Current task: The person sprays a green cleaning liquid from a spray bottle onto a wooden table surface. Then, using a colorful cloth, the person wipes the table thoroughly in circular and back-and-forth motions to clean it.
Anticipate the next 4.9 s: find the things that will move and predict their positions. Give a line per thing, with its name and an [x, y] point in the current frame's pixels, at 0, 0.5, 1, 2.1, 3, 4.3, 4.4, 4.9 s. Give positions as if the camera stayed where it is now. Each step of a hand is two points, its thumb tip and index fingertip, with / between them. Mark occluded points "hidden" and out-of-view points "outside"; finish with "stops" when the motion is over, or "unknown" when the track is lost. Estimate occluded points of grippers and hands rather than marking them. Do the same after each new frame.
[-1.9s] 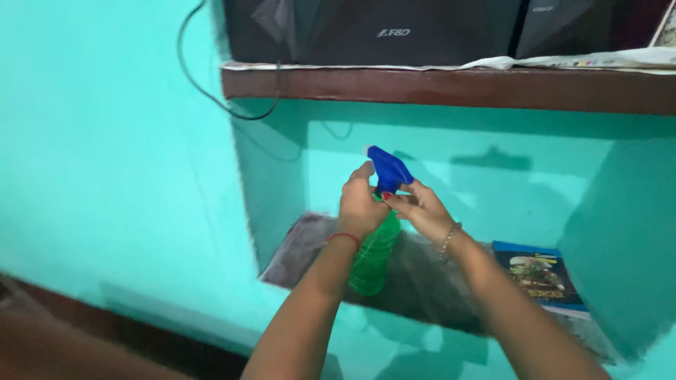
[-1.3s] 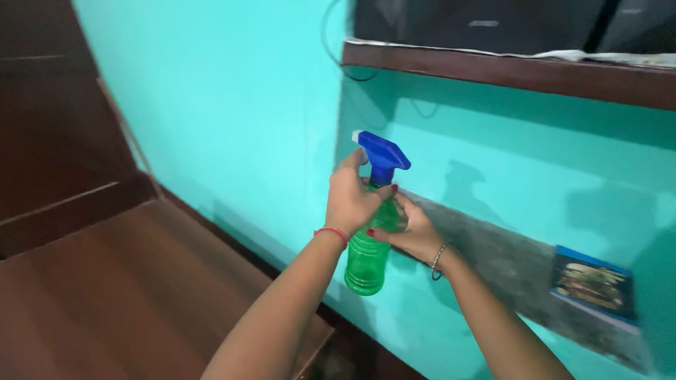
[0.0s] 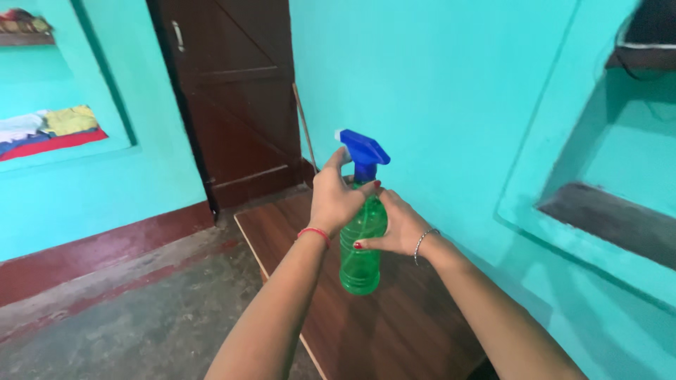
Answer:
green spray bottle with blue nozzle: [363, 216] [313, 205] [264, 188] [282, 175] [319, 204] [335, 231] [334, 231] [335, 237]
left hand: [378, 186]/[355, 152] [317, 172]/[287, 142] [270, 165]/[251, 128] [284, 150]/[280, 124] [326, 180]/[331, 161] [341, 206]/[343, 203] [341, 206]/[343, 203] [343, 212]/[344, 212]
right hand: [358, 246]/[369, 189] [312, 233]/[326, 188] [259, 216]/[274, 166] [275, 196]/[301, 157] [306, 218]/[340, 194] [325, 246]/[353, 224] [324, 246]/[351, 222] [325, 250]/[351, 228]

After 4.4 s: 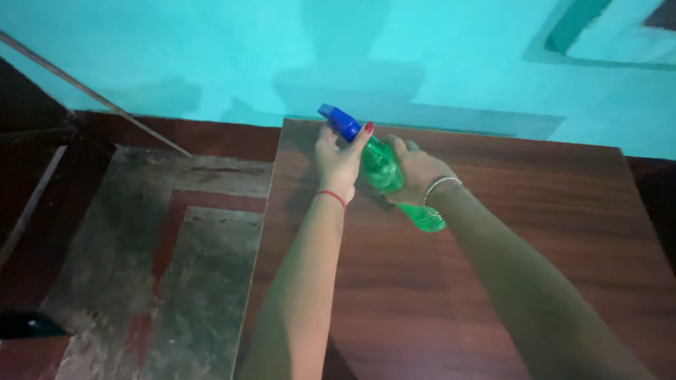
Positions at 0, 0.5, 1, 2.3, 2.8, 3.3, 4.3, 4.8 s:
green spray bottle with blue nozzle: [383, 170] [384, 176] [394, 164] [412, 181] [452, 191] [518, 200] [633, 233] [658, 212]
left hand: [370, 127]/[352, 120] [370, 133]/[351, 131] [399, 186]/[384, 155] [430, 204]/[423, 194] [479, 208]/[470, 191] [555, 217]/[538, 198] outside/[660, 230] outside
right hand: [386, 199]/[389, 139] [387, 204]/[390, 146] [385, 192]/[402, 133] [346, 156]/[363, 143] [412, 149]/[429, 141] [484, 149]/[502, 137] [610, 161]/[630, 160] [638, 138]/[659, 134]

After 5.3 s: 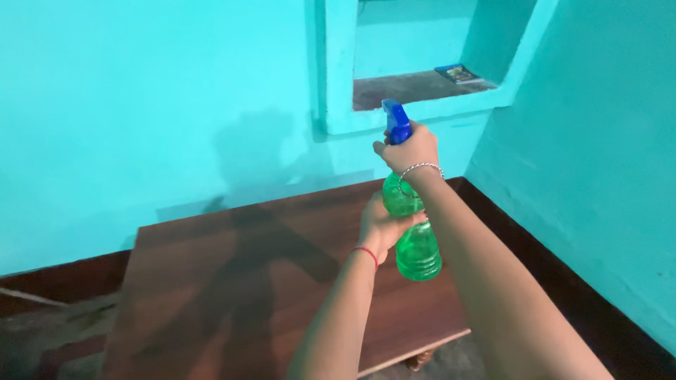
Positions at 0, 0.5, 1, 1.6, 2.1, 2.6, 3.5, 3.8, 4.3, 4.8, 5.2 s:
green spray bottle with blue nozzle: [406, 195] [422, 165] [488, 153] [510, 238] [508, 286] [481, 307] [337, 336] [277, 360] outside [282, 319] [349, 303]
left hand: [429, 214]/[420, 197] [446, 186]/[425, 168] [522, 176]/[506, 162] [539, 261]/[509, 235] [538, 305]/[515, 282] [515, 317]/[494, 300] [367, 338]/[352, 327] [311, 353]/[290, 337] [242, 376]/[217, 364] [293, 337]/[284, 312] [366, 326]/[357, 303]
right hand: [375, 144]/[387, 139] [386, 107]/[403, 105] [456, 95]/[471, 93] [479, 193]/[490, 185] [468, 246]/[479, 239] [443, 273]/[449, 262] [292, 311]/[298, 295] [224, 353]/[224, 325] outside/[147, 351] [249, 266]/[260, 259] [327, 246]/[335, 248]

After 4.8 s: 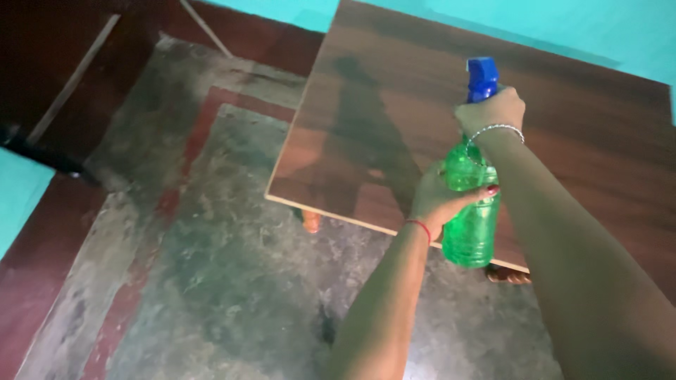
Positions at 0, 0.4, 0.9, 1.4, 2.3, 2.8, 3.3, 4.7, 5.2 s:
green spray bottle with blue nozzle: [472, 172] [545, 195] outside outside outside outside outside outside outside
left hand: [494, 191]/[479, 167] [573, 223]/[561, 199] outside outside outside outside outside outside outside
right hand: [463, 107]/[475, 106] [553, 130]/[559, 136] outside outside outside outside outside outside outside

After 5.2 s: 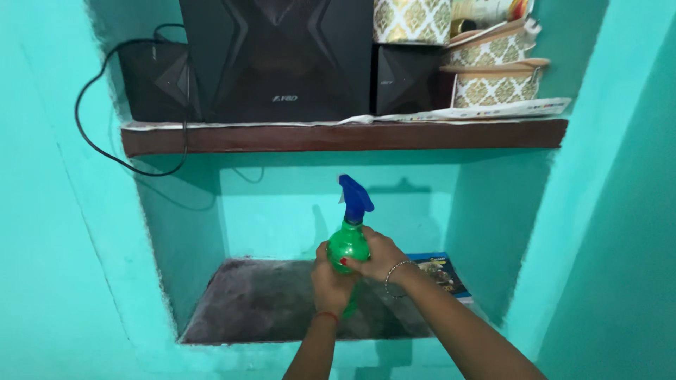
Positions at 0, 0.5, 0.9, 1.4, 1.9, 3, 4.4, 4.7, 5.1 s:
green spray bottle with blue nozzle: [349, 248] [347, 253] [348, 250] [353, 248] [354, 251] [331, 235] stops
left hand: [363, 267]/[332, 240] [358, 269]/[328, 246] [359, 272]/[329, 247] [357, 271]/[327, 237] [357, 270]/[323, 239] outside unknown
right hand: [345, 264]/[350, 234] [344, 266]/[349, 237] [346, 266]/[350, 234] [348, 266]/[363, 227] [353, 258]/[380, 230] [190, 379]/[218, 305] unknown

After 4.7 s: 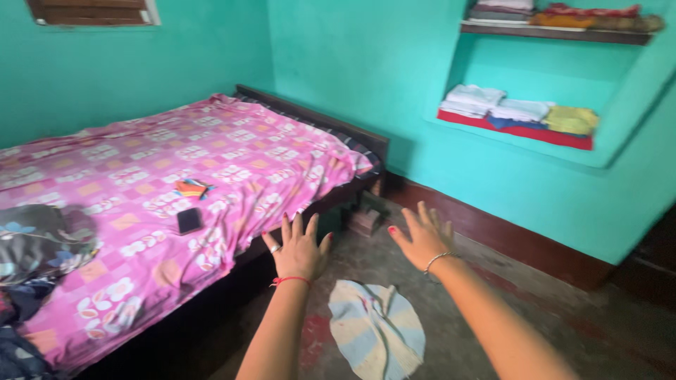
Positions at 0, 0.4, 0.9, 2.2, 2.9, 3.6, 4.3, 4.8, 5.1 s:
colorful orange and blue cloth: [193, 189] [193, 189] [193, 189] [241, 190] [267, 166] [370, 114] [539, 199] outside outside
left hand: [332, 237]/[314, 213] [286, 233]/[270, 215] [248, 215]/[233, 203] [257, 214]/[243, 204] [271, 185]/[270, 184] [388, 134]/[396, 131] [563, 211]/[593, 204] outside outside
right hand: [392, 232]/[408, 208] [343, 224]/[356, 203] [308, 206]/[317, 188] [284, 187]/[286, 176] [301, 179]/[304, 168] [391, 157]/[399, 134] [548, 216]/[578, 214] outside outside

